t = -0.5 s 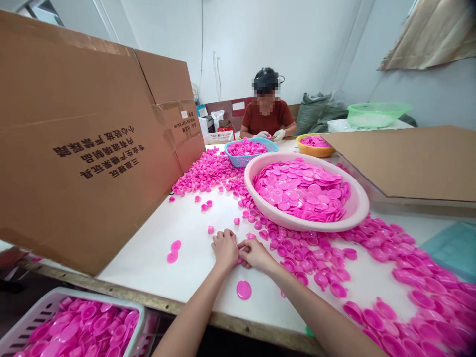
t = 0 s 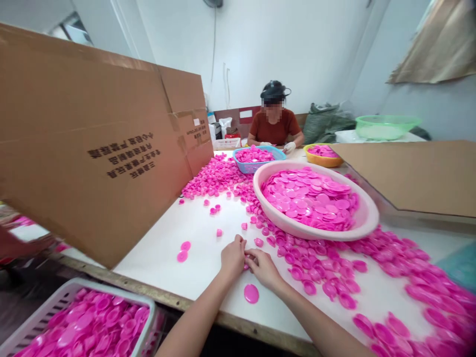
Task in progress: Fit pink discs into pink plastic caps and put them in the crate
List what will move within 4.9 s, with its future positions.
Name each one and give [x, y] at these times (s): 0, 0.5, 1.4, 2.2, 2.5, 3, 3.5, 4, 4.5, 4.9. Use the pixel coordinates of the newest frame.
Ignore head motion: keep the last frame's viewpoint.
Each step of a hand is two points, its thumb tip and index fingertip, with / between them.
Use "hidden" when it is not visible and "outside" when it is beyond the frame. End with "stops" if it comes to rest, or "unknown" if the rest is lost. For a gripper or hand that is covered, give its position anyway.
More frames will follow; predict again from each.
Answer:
pink disc: [182, 256] [182, 256] [212, 257] [256, 261] [260, 265] [260, 261] hidden hidden hidden hidden
pink disc: [186, 246] [186, 246] [186, 246] [186, 246] [186, 246] [186, 246] [186, 246] [216, 250] [248, 255] [253, 262]
pink plastic cap: [259, 242] [258, 249] [256, 263] [258, 264] [261, 266] [261, 264] hidden hidden hidden hidden
pink plastic cap: hidden hidden [283, 288] [283, 288] [283, 288] [283, 288] [278, 291] [259, 265] stops
left hand: [245, 241]/[244, 244] [109, 279]/[102, 279] [209, 253]/[210, 247] [252, 254]/[255, 256] [259, 244]/[257, 247] [261, 247]/[260, 249] unknown
right hand: [245, 257]/[240, 254] [260, 247]/[250, 241] [252, 245]/[251, 251] [257, 258]/[258, 258] [258, 258]/[260, 258] [257, 257]/[260, 259] [274, 288]/[268, 281] [254, 263]/[250, 259] [259, 256]/[254, 250] [257, 263]/[252, 256]

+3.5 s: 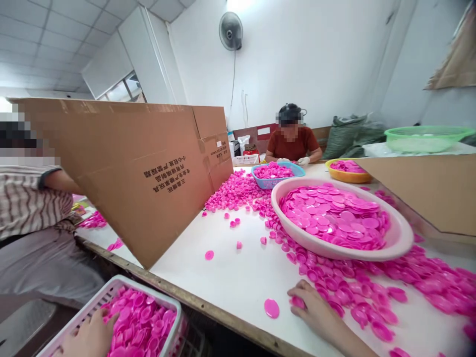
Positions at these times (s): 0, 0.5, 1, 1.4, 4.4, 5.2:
pink disc: [209, 255] [237, 261] [268, 268] [274, 276] hidden hidden
pink plastic cap: [297, 301] [278, 273] [277, 277] [279, 278] hidden hidden
right hand: [296, 303]/[289, 295] [274, 275]/[270, 270] [279, 267]/[274, 262] [278, 276]/[273, 269] unknown

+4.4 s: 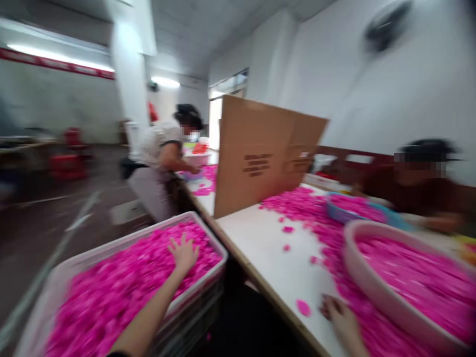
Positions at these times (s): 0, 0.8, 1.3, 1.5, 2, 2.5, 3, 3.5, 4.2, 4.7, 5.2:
handful of pink discs: hidden hidden hidden hidden hidden hidden hidden [380, 268] [349, 234] [282, 260] [281, 268]
left hand: [199, 247]/[193, 243] [306, 285]/[300, 272] [307, 287]/[301, 274] [307, 287]/[302, 274] [309, 289]/[303, 274] [306, 291]/[303, 275] unknown

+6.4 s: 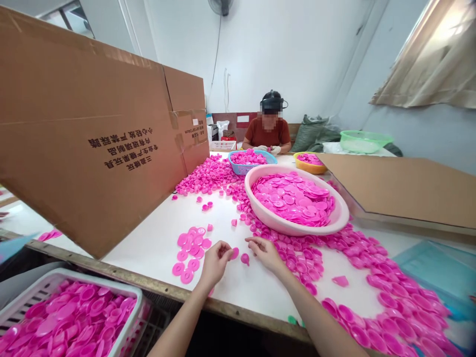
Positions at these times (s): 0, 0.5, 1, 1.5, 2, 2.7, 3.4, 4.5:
pink disc: [234, 254] [245, 256] [248, 259] hidden hidden hidden hidden hidden
pink disc: hidden hidden hidden hidden hidden hidden [229, 244] [242, 264]
pink plastic cap: hidden hidden hidden hidden hidden hidden [237, 258] [243, 266]
left hand: [232, 251]/[231, 254] [242, 250]/[243, 252] [246, 237]/[245, 234] [250, 236]/[248, 240] unknown
right hand: [249, 243]/[245, 241] [249, 252]/[245, 250] [247, 254]/[247, 257] [247, 253]/[246, 256] [263, 242]/[251, 233] [244, 255]/[239, 251] [246, 250]/[239, 241] [240, 256]/[241, 258]

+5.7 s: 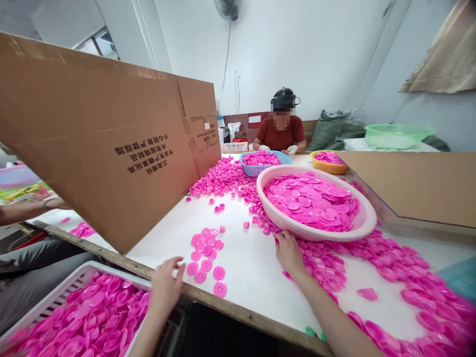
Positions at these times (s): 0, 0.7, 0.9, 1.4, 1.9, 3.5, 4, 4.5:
pink disc: hidden [221, 248] [238, 254] [244, 260] [247, 264] hidden hidden hidden
left hand: [183, 267]/[183, 262] [223, 249]/[220, 241] [238, 258]/[237, 244] [249, 269]/[247, 259] [246, 242]/[245, 246] outside outside outside
right hand: [279, 242]/[271, 236] [252, 268]/[244, 257] [254, 253]/[249, 246] [247, 257]/[246, 262] [247, 258]/[248, 261] unknown

